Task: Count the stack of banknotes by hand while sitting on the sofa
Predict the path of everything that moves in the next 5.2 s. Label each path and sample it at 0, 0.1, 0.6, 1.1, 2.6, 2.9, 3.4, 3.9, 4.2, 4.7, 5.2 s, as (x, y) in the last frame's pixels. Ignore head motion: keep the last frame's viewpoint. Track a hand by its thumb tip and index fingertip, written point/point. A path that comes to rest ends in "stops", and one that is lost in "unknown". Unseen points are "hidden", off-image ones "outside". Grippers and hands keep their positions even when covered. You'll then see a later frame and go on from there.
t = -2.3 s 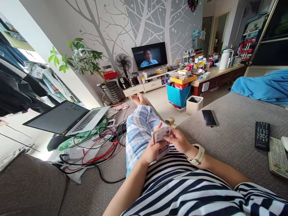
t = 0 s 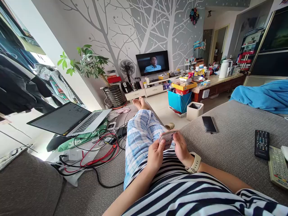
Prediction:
stack of banknotes: (167, 139) (168, 140) (166, 135) (160, 137) (160, 139) (160, 139) (160, 140) (161, 142) stops
left hand: (165, 140)/(169, 142) (166, 141)/(169, 144) (164, 136)/(169, 136) (158, 138)/(162, 138) (155, 139)/(160, 138) (155, 139)/(160, 138) (155, 140)/(160, 138) (158, 140)/(160, 139) (161, 142)/(162, 139) (157, 139)/(161, 137) (157, 140)/(161, 137)
right hand: (175, 134)/(167, 132) (174, 133)/(167, 133) (171, 126)/(164, 127) (170, 132)/(168, 130) (168, 139)/(168, 142) (168, 139)/(168, 143) (168, 140)/(168, 145) (167, 138)/(170, 141) (168, 137)/(170, 141) (168, 138)/(171, 143) (168, 138)/(170, 144)

